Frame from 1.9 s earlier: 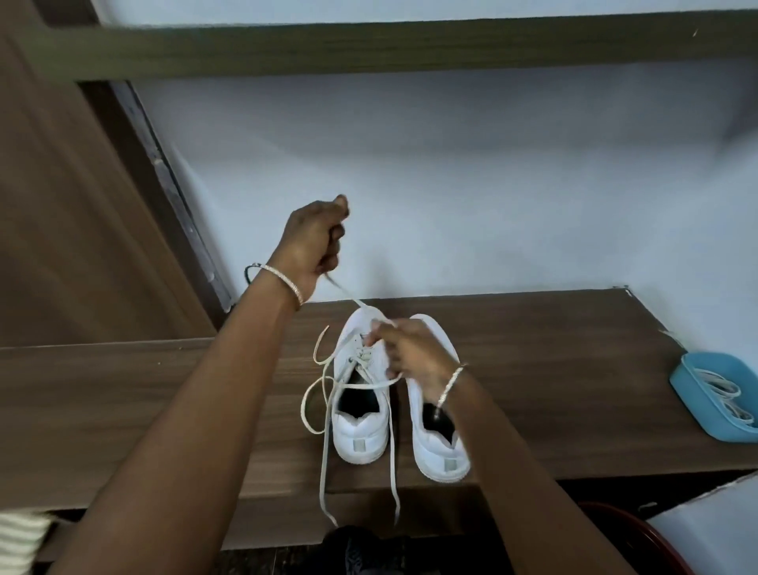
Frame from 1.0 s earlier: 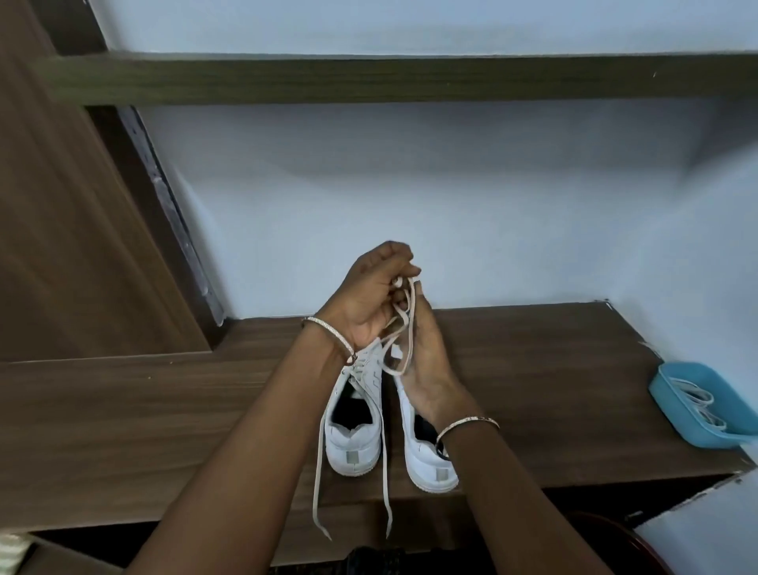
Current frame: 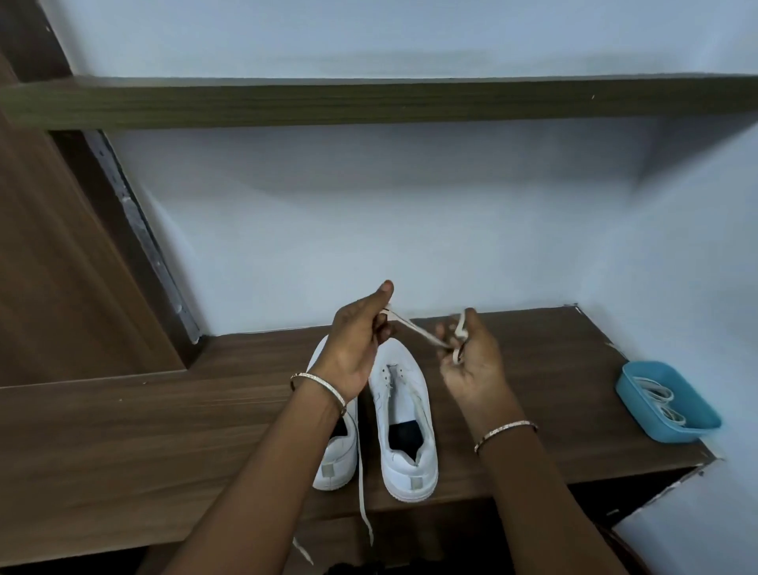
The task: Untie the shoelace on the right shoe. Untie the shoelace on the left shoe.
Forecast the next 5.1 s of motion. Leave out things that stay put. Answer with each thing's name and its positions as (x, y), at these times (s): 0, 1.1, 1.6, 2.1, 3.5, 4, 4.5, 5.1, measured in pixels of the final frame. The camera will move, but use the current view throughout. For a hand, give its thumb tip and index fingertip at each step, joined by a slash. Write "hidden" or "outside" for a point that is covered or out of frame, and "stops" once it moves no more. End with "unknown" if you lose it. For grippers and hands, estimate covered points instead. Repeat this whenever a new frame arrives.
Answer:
white sneaker (left foot): (336, 427) (336, 427) (336, 427) (336, 427) (336, 427) (330, 410) stops
white shoelace: (438, 338) (618, 566) outside stops
white shoelace: (360, 474) (360, 474) (360, 474) (360, 474) (331, 387) (321, 386) (322, 387) (313, 385)
left hand: (394, 288)/(382, 312) (606, 531)/(609, 538) (580, 538)/(588, 547) (448, 411)/(458, 415) (311, 391)/(319, 388) (315, 383)/(324, 379) (312, 388)/(317, 394) (220, 350)/(218, 361)
right hand: (451, 311)/(450, 317) (642, 539)/outside (640, 539)/(632, 553) (480, 433)/(477, 436) (389, 394)/(383, 391) (329, 385)/(330, 382) (342, 387)/(340, 390) (364, 363)/(375, 365)

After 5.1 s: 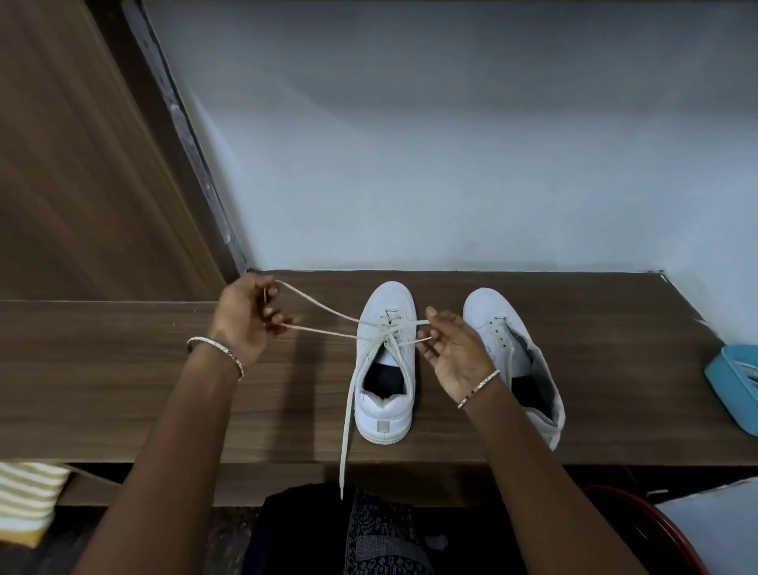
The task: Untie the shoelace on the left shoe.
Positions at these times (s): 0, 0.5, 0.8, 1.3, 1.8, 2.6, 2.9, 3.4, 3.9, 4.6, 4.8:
white shoelace: (379, 332) (397, 338) (405, 350) (379, 337) (390, 335) (412, 334) (414, 336) (387, 342) (430, 352) (395, 341) (390, 333)
left hand: (274, 284)/(273, 296) (375, 332)/(379, 336) (388, 343)/(373, 332) (372, 341)/(369, 340) (369, 344)/(368, 349) (366, 343)/(365, 349) (367, 342)/(366, 348) (369, 341)/(370, 347) (373, 338)/(369, 346) (380, 337)/(384, 334) (375, 335)/(377, 329)
right hand: (426, 313)/(440, 318) (512, 280)/(498, 294) (450, 370)/(439, 360) (386, 336)/(386, 329) (402, 332)/(399, 335) (484, 273)/(499, 293) (549, 265)/(550, 287) (385, 344)/(387, 335) (484, 289)/(489, 302) (404, 366)/(412, 353) (411, 365)/(417, 354)

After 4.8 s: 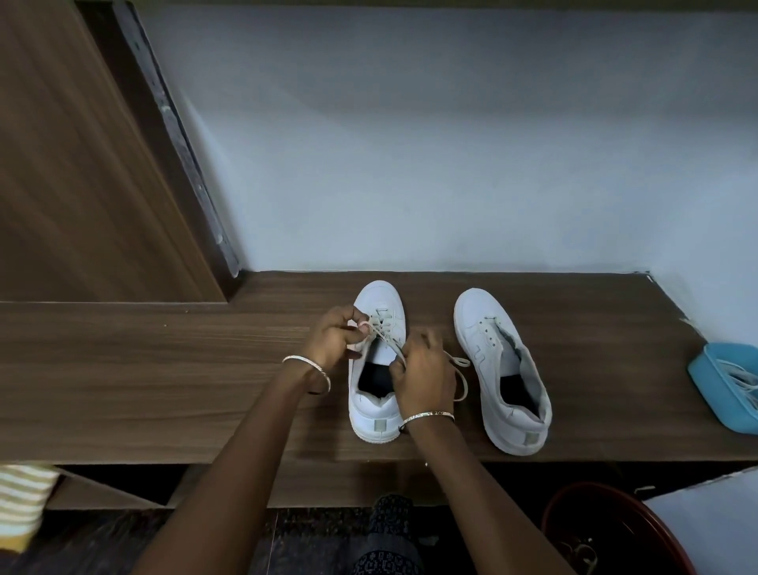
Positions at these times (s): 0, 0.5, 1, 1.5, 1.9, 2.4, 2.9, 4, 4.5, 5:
white shoelace: (381, 333) (357, 328) (337, 353) (370, 338) (377, 333) (366, 335) (389, 323) (386, 340) (386, 330) (367, 324)
left hand: (366, 334)/(367, 329) (273, 266)/(282, 278) (202, 317)/(198, 337) (369, 354)/(362, 332) (366, 340)/(361, 343) (363, 344)/(359, 342) (359, 341)/(355, 342) (362, 335)/(356, 324) (370, 317)/(364, 322) (313, 277)/(316, 280)
right hand: (401, 365)/(408, 353) (401, 366)/(403, 354) (403, 357)/(406, 348) (382, 348)/(381, 324) (398, 344)/(400, 338) (387, 346)/(383, 338) (417, 290)/(413, 307) (368, 360)/(390, 348) (399, 353)/(404, 349) (400, 354)/(405, 346)

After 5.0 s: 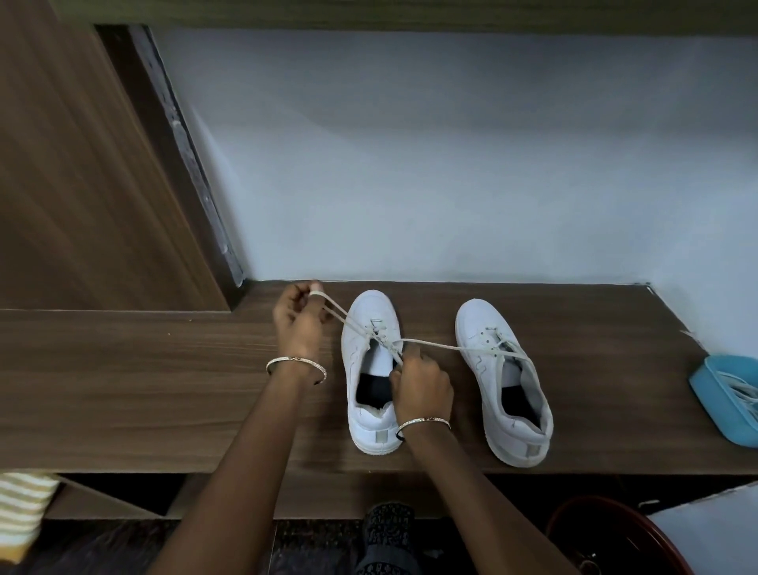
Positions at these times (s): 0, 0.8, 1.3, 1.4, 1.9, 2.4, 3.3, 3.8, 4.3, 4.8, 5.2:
white sneaker (left foot): (373, 372) (369, 376) (382, 374) (382, 374) (385, 375) (384, 375) (387, 374) (389, 375) (383, 375) (378, 376) (377, 374)
white shoelace: (370, 334) (385, 344) (354, 345) (354, 350) (381, 341) (371, 341) (435, 326) (436, 347) (417, 345) (415, 347) (402, 344)
left hand: (317, 288)/(320, 290) (366, 341)/(359, 347) (186, 324)/(193, 325) (220, 347)/(216, 358) (379, 341)/(373, 341) (359, 347)/(365, 348) (355, 352)/(356, 342) (376, 337)/(383, 324) (372, 332)/(376, 335) (392, 317)/(375, 348) (375, 289)/(380, 316)
right hand: (402, 364)/(407, 356) (409, 360)/(403, 354) (426, 363)/(421, 361) (424, 364)/(420, 362) (391, 351)/(402, 338) (391, 361)/(388, 352) (577, 253)/(554, 282) (468, 310)/(486, 326) (411, 386)/(400, 361) (407, 384)/(398, 373) (411, 395)/(403, 388)

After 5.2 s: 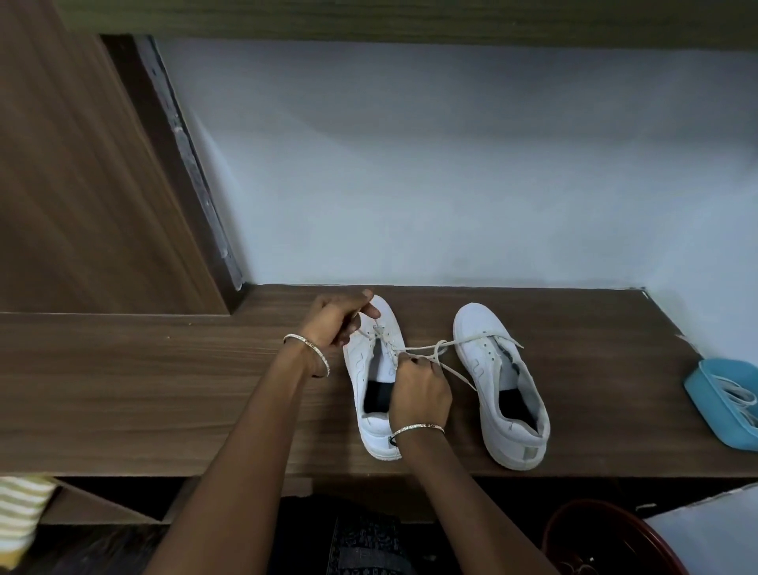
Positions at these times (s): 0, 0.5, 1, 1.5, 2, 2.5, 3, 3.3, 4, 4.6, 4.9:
white shoelace: (400, 347) (372, 340) (360, 338) (337, 349) (345, 376) (345, 376) (366, 340) (367, 337) (411, 331) (426, 358) (381, 336)
left hand: (374, 293)/(379, 319) (318, 284)/(334, 299) (269, 280)/(297, 287) (212, 299)/(237, 290) (258, 371)/(224, 372) (362, 355)/(355, 344) (357, 351)/(350, 351) stops
right hand: (410, 398)/(401, 391) (408, 404)/(400, 393) (411, 400)/(402, 393) (413, 386)/(404, 381) (415, 376)/(406, 365) (390, 364)/(396, 343) (381, 341)/(375, 323) (386, 355)/(384, 348) (509, 269)/(497, 291) (486, 327)/(498, 323) (378, 346)/(379, 338)

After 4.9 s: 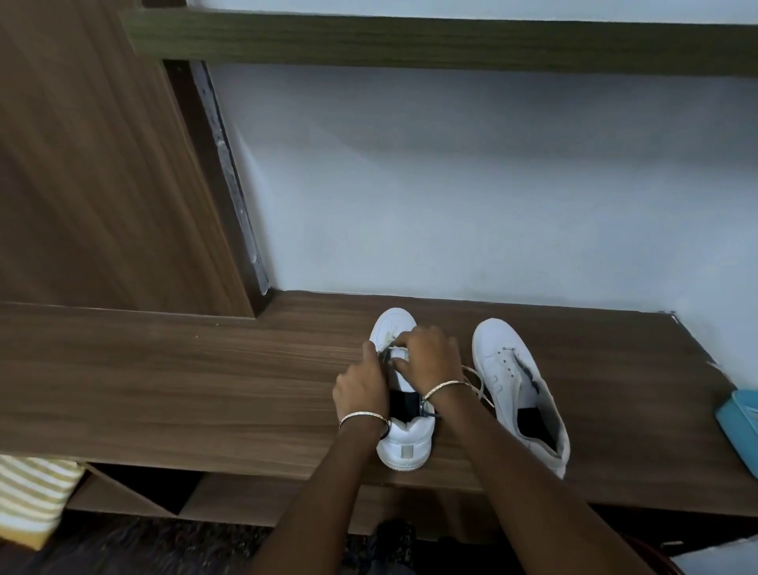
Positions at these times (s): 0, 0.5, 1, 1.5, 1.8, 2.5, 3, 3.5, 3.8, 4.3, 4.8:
white shoelace: (400, 346) (446, 364) (420, 362) (418, 349) (394, 339) (395, 349) (403, 350) (407, 350) (384, 346) (375, 346) (370, 341)
left hand: (376, 356)/(370, 354) (377, 355)/(369, 353) (394, 344)/(402, 334) (372, 326)/(374, 325) (313, 264)/(310, 261) (363, 326)/(358, 341) (370, 340)/(360, 342) (379, 349)/(374, 356) (301, 323)/(308, 319) (338, 316)/(324, 324) (283, 273)/(287, 291)
right hand: (397, 356)/(398, 348) (462, 326)/(467, 318) (404, 380)/(414, 372) (439, 378)/(437, 365) stops

